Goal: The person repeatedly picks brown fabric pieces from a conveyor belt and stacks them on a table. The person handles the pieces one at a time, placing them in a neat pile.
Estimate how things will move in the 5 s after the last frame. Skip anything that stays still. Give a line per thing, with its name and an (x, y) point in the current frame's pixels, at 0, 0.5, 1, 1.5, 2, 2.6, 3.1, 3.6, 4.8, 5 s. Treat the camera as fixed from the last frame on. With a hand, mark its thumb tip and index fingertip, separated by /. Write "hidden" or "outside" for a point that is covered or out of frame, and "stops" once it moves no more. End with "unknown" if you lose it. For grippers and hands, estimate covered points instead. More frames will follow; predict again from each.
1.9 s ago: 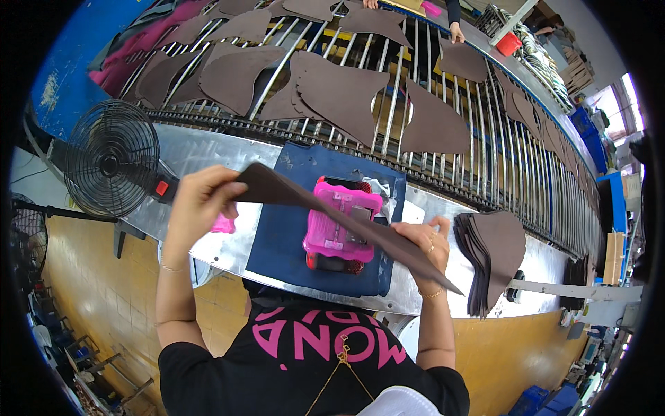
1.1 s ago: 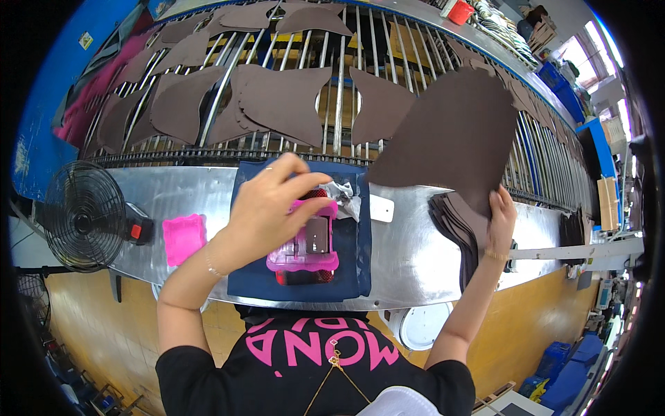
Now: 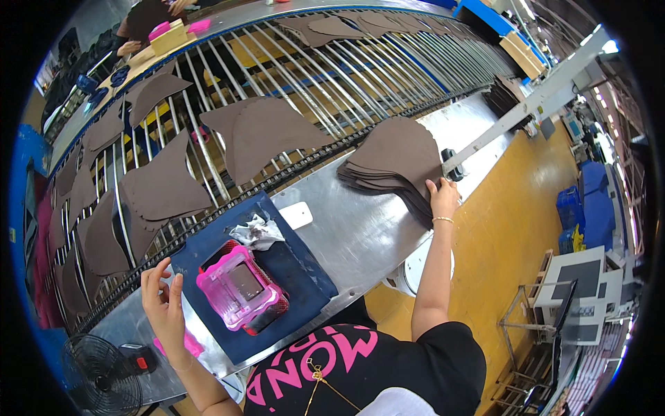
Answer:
brown fabric piece: (400, 153) (376, 135) (137, 228) (158, 249) (272, 284) (97, 158) (99, 154) (102, 168) stops
brown fabric piece: hidden hidden (388, 157) (388, 157) (388, 157) (388, 157) (388, 157) (388, 157) (397, 152) (401, 152)
left hand: (180, 277)/(168, 261) (180, 287)/(167, 269) (124, 318)/(125, 308) (139, 337)/(138, 334) (236, 283)/(232, 279) (144, 290)/(130, 277) (153, 293)/(142, 281) (155, 291)/(145, 281) (149, 294)/(140, 280) (157, 292)/(147, 277)
right hand: (427, 182)/(443, 180) (438, 165)/(436, 156) (251, 241)/(246, 227) (271, 255)/(265, 251) (390, 214)/(389, 208) (216, 100)/(219, 91) (145, 127)/(145, 124) (149, 134)/(153, 122) (427, 179)/(443, 182) (430, 178)/(443, 182)

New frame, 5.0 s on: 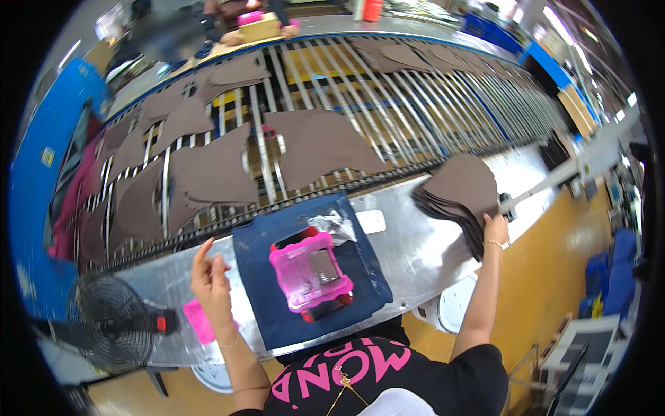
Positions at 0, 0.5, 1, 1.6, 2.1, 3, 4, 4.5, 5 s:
brown fabric piece: (464, 185) (468, 184) (476, 183) (247, 174) (299, 239) (408, 150) (281, 137) stops
left hand: (218, 257)/(211, 241) (230, 254)/(223, 239) (234, 252)/(228, 237) (178, 265)/(176, 255) (213, 292)/(212, 292) (335, 121)/(338, 121) (212, 219)/(194, 193) (231, 225)/(216, 199) (238, 240)/(220, 212)
right hand: (484, 215)/(494, 221) (485, 214)/(498, 218) (496, 202)/(501, 199) (340, 230)/(336, 214) (363, 250)/(359, 246) (463, 169)/(475, 144) (354, 143)/(355, 147) (481, 217)/(493, 222) (487, 216)/(501, 217)

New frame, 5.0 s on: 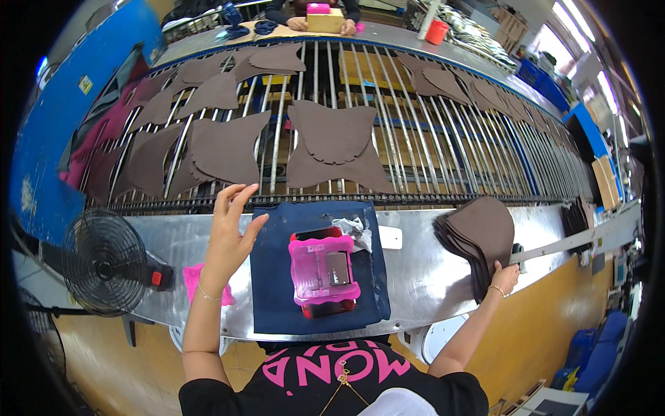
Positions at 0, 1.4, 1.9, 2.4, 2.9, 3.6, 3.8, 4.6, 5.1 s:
brown fabric piece: (484, 229) (444, 135) (299, 136) (326, 228) (453, 263) (395, 118) (359, 129) (333, 147) (333, 147)
brown fabric piece: hidden (489, 230) (489, 230) (489, 230) (489, 230) (489, 230) (485, 229) (489, 155) (290, 161)
left hand: (264, 218)/(255, 186) (289, 219)/(276, 184) (170, 210)/(172, 204) (216, 262)/(217, 256) (348, 259)/(349, 253) (352, 109)/(352, 102) (320, 137)/(320, 125) (357, 169)/(346, 139) (174, 222)/(167, 207)
right hand: (498, 263)/(510, 268) (486, 215)/(484, 205) (341, 239)/(343, 223) (373, 260)/(373, 252) (475, 273)/(475, 271) (511, 236)/(520, 231) (495, 268)/(507, 268) (514, 226)/(514, 219) (344, 258)/(345, 245)

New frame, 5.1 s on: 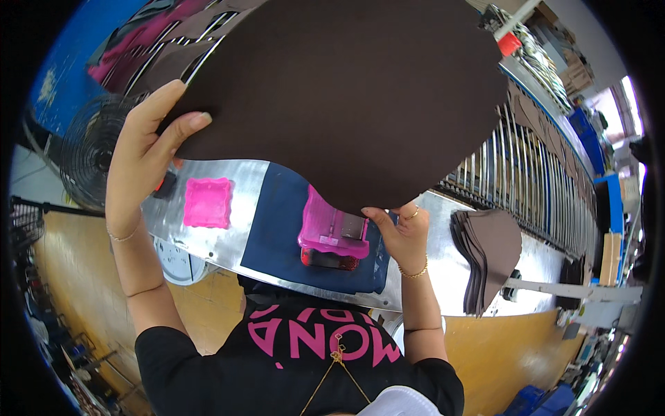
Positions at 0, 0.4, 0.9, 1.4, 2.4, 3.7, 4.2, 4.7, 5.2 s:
brown fabric piece: (343, 94) (359, 203) (475, 247) (462, 140) (440, 141) stops
brown fabric piece: (496, 241) (496, 241) (496, 241) (496, 241) (504, 240) (336, 117) (376, 199) (466, 267) (496, 148)
left hand: (199, 115)/(196, 99) (246, 181)/(244, 178) (375, 218)/(379, 210) (322, 170)/(326, 150) (309, 171)/(319, 150) (174, 153)/(176, 141) (262, 186)/(262, 183) (372, 223)/(378, 220) (383, 106)/(389, 72)
right hand: (363, 212)/(369, 200) (398, 235)/(400, 224) (493, 265)/(493, 260) (491, 175)/(493, 170) (489, 276)/(499, 285) (354, 215)/(357, 202) (414, 242)/(411, 236) (467, 295)/(469, 297) (503, 193)/(508, 188)

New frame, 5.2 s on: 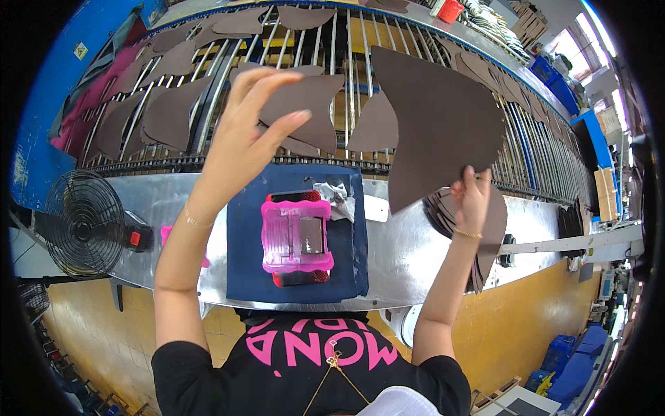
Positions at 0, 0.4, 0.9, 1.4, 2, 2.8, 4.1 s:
brown fabric piece: (442, 125) (390, 105) (378, 111) stops
brown fabric piece: (490, 218) (490, 218) (490, 218) (480, 216) (481, 217) (268, 109) (485, 204)
left hand: (303, 118)/(300, 82) (201, 176)/(189, 148) (217, 180)/(203, 147) (245, 179)/(234, 144) (249, 190)/(238, 154) (157, 187)/(157, 176) (381, 171)/(383, 167)
right hand: (471, 166)/(475, 159) (412, 129)/(423, 126) (483, 182)/(484, 181) (478, 253)/(493, 258) (485, 253)/(500, 252) (338, 211)/(344, 192) (490, 251)/(500, 242)

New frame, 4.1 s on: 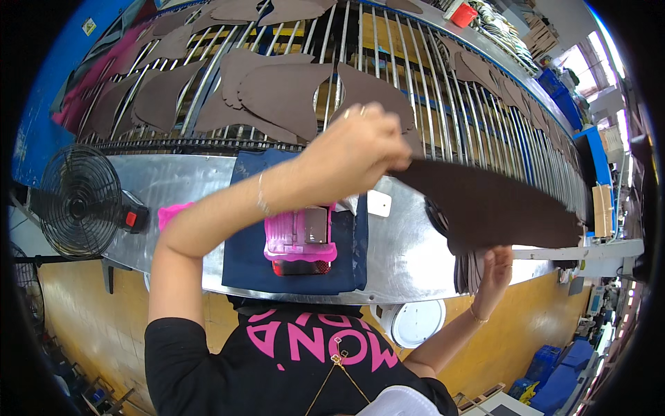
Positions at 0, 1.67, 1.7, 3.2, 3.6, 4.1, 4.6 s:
brown fabric piece: (488, 206) (361, 93) stops
brown fabric piece: (477, 214) (477, 214) (476, 214) (265, 101) (313, 206) (474, 217) (424, 165)
left hand: (392, 164)/(395, 161) (221, 136)/(228, 142) (222, 136)/(228, 148) (137, 174)/(138, 166) (205, 202)/(206, 200) (350, 233)/(353, 219) (389, 125)/(389, 127)
right hand: (489, 253)/(498, 245) (474, 230)/(483, 233) (475, 241)/(485, 246) (318, 208)/(323, 194) (375, 226)/(373, 222) (495, 260)/(498, 252) (511, 236)/(517, 231)

